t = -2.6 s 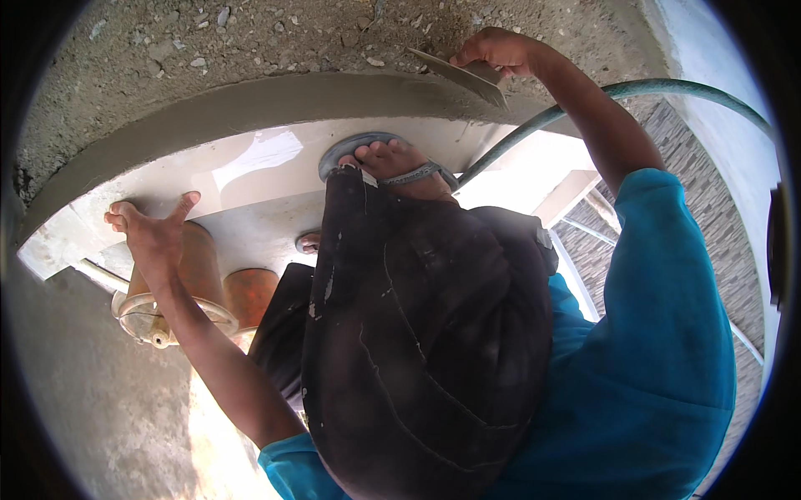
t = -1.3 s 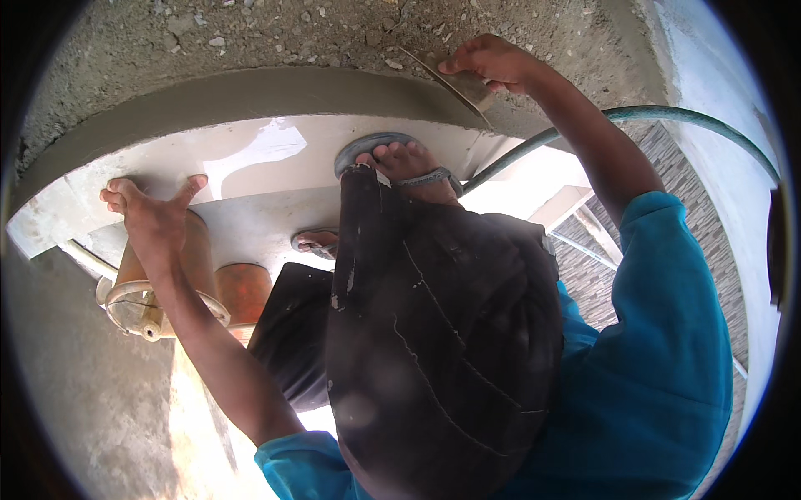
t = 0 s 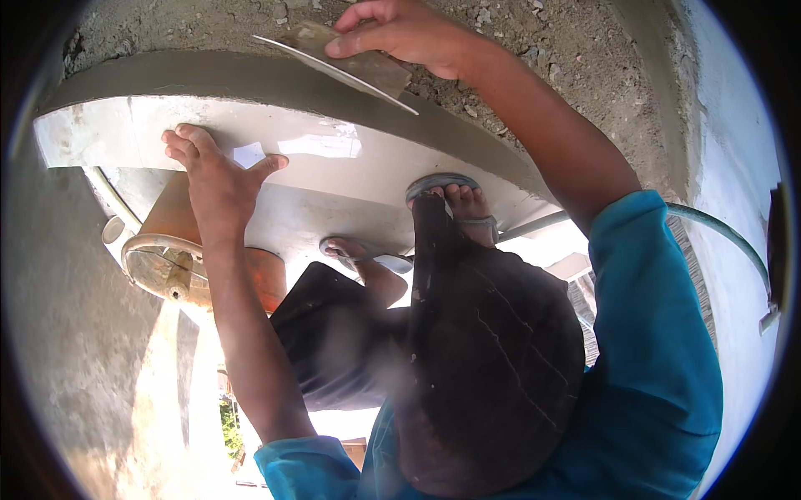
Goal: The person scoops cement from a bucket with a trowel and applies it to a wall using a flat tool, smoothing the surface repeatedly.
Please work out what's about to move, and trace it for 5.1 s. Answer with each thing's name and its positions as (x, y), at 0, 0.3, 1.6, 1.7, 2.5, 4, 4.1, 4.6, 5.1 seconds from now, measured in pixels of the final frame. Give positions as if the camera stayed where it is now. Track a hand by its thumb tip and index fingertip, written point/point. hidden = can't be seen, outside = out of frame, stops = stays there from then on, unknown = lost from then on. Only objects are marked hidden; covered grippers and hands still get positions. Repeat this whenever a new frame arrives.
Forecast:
flat rectangular plastering float: (340, 67) (341, 87) (183, 98) (172, 102) (297, 47) (156, 43) (154, 48) (107, 58) (121, 55)
left hand: (278, 159)/(183, 127) (280, 158)/(184, 125) (288, 160)/(193, 125) (288, 160)/(194, 125) (217, 129)/(135, 122) (231, 130)/(147, 118) stops
right hand: (322, 61)/(334, 46) (334, 82)/(340, 65) (173, 70)/(198, 66) (163, 69)/(189, 64) (266, 28)/(293, 26) (137, 47)/(160, 25) (136, 52)/(158, 29) (90, 57)/(107, 44) (103, 56)/(118, 41)

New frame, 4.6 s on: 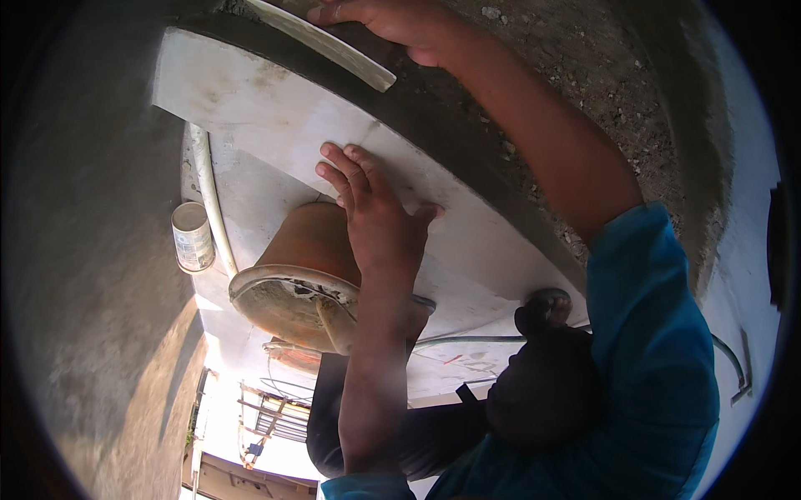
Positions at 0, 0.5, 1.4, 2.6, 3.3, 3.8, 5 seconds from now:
flat rectangular plastering float: (323, 40) (310, 43) (237, 34) (271, 10) (225, 18) (232, 6) outside
right hand: (312, 21)/(322, 21) (295, 28)/(308, 23) (238, 9)/(250, 8) outside (215, 1)/(225, 6) outside outside

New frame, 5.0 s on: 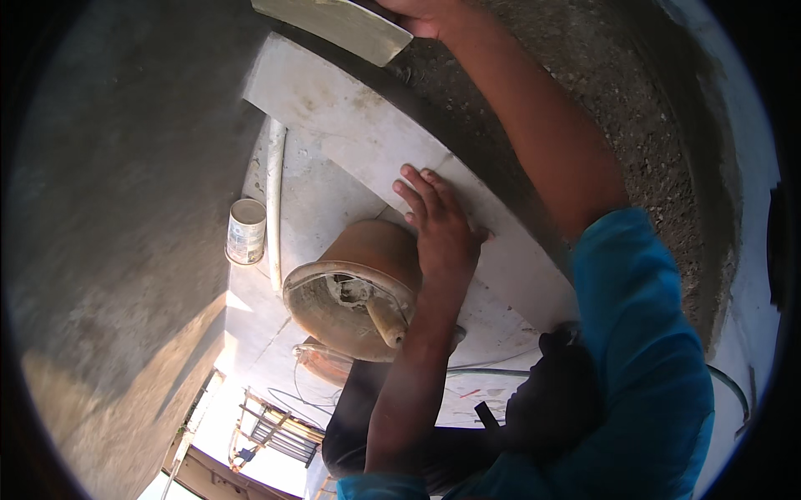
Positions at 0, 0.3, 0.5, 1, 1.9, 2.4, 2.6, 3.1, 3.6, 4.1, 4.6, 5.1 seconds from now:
flat rectangular plastering float: (335, 22) (456, 65) (408, 70) (356, 75) (305, 22) (320, 37) (314, 39) (340, 55) (380, 89) (424, 129) (488, 188) (535, 242)
left hand: (485, 235)/(426, 172) (482, 235)/(418, 173) (476, 234)/(416, 171) (477, 236)/(420, 171) (484, 236)/(428, 175) (478, 233)/(430, 175) (478, 233)/(428, 174) (482, 234)/(423, 171) (479, 234)/(420, 170) (476, 233)/(416, 169) (472, 232)/(407, 167) (464, 224)/(394, 160)
right hand: outside/(324, 1) (454, 44)/(442, 44) (406, 56)/(410, 53) (350, 63)/(361, 50) (311, 19)/(290, 5) (312, 27)/(291, 13) (327, 33)/(306, 20) (359, 54)/(332, 36) (405, 89)/(375, 65) (454, 132)/(423, 104) (511, 192)/(484, 159) (553, 244)/(533, 218)

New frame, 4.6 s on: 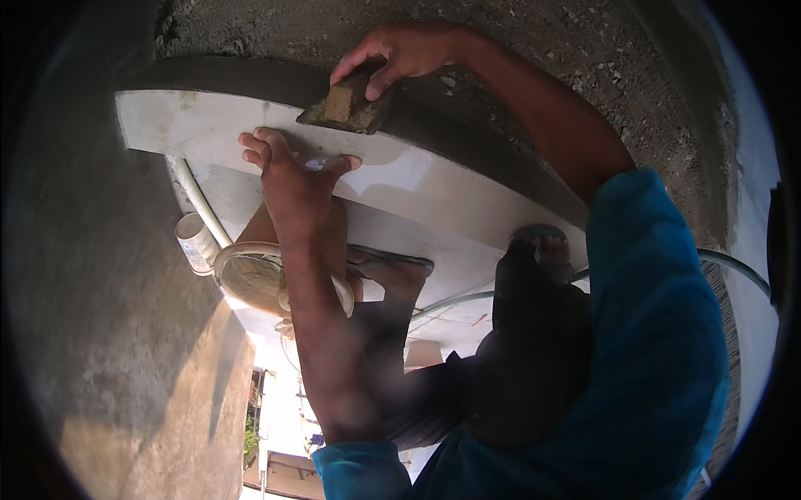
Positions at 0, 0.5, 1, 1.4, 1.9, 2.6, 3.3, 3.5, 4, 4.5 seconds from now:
flat rectangular plastering float: (344, 111) (438, 146) (516, 184) (569, 220) (600, 203) (611, 233) (604, 217) (595, 208) (603, 215) (605, 226)
left hand: (355, 163)/(261, 132) (345, 157)/(252, 130) (334, 159)/(244, 130) (330, 156)/(241, 131) (318, 154)/(234, 129) (312, 152)/(231, 129) stops
right hand: (371, 104)/(331, 84) (463, 141)/(426, 119) (539, 183)/(507, 160) (587, 220)/(564, 198) (602, 204)/(590, 184) (612, 238)/(601, 219) (607, 220)/(596, 203) (596, 206)/(590, 193) (609, 219)/(599, 203) (603, 217)/(607, 218)

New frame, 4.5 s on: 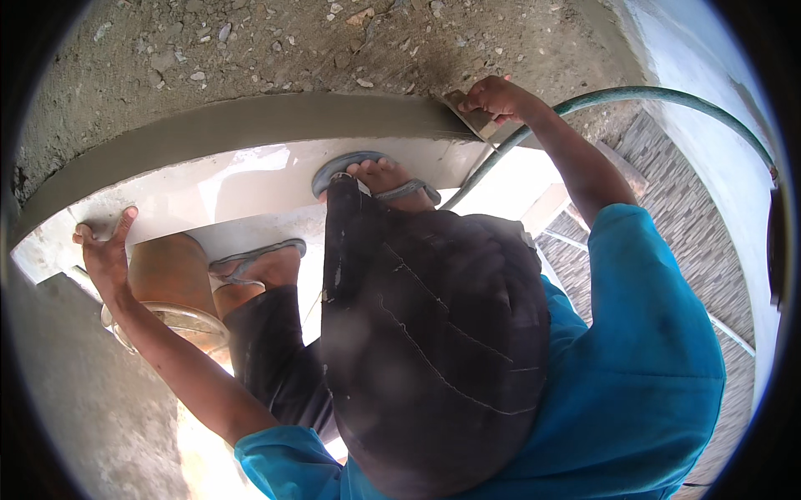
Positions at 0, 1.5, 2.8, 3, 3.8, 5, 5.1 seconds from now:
flat rectangular plastering float: (468, 117) (246, 132) (218, 446) (212, 415) (326, 436) (448, 403) (448, 402)
orange bucket of cement with wire handle: (170, 291) (170, 291) (170, 291) (172, 291) (264, 387) (461, 294) (457, 293)
wooden-handled scooping trowel: (194, 331) (194, 331) (194, 331) (194, 331) (262, 408) (451, 272) (445, 272)
left hand: (131, 211)/(81, 226) (133, 207)/(82, 223) (235, 451)/(216, 450) (231, 427)/(210, 418) (327, 440)/(320, 432) (443, 408)/(440, 402) (443, 407)/(440, 401)
right hand: (459, 109)/(468, 107) (220, 122)/(238, 113) (127, 337)/(100, 317) (134, 336)/(127, 311) (304, 455)/(320, 450) (483, 324)/(491, 319) (479, 322)/(487, 318)

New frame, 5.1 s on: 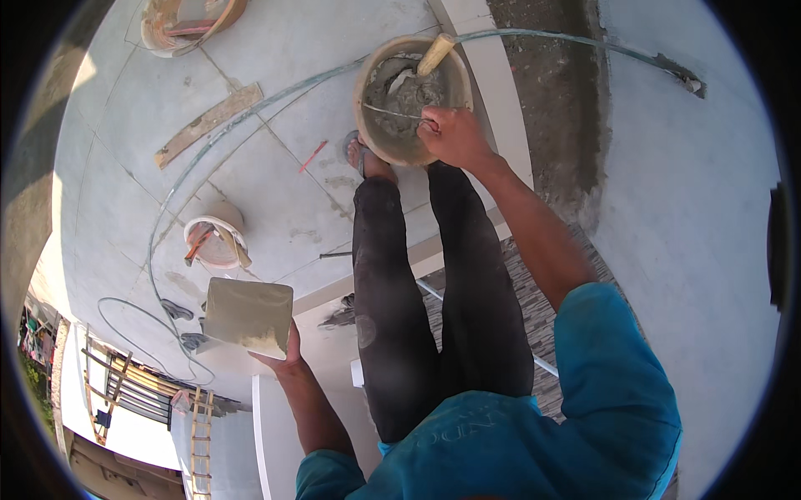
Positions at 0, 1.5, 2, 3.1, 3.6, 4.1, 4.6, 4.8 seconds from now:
flat rectangular plastering float: (249, 317) (350, 168) (308, 98) (347, 112) (395, 122) (412, 141) (365, 135) (434, 106)
wooden-handled scooping trowel: (419, 71) (377, 75) (429, 59) (421, 68) (454, 83) (431, 101) (431, 101) (459, 104)
left hand: (234, 325)/(239, 299) (334, 186)/(334, 166) (289, 113)/(286, 96) (329, 124)/(324, 103) (376, 135)/(363, 103) (394, 138)/(379, 108) (354, 158)/(345, 130) (407, 131)/(409, 97)
right hand: (424, 127)/(435, 128) (362, 72)/(352, 61) (447, 73)/(451, 60) (468, 117)/(464, 103) (484, 95)/(486, 94) (500, 108)/(468, 109) (462, 112)/(451, 92) (482, 120)/(475, 76)

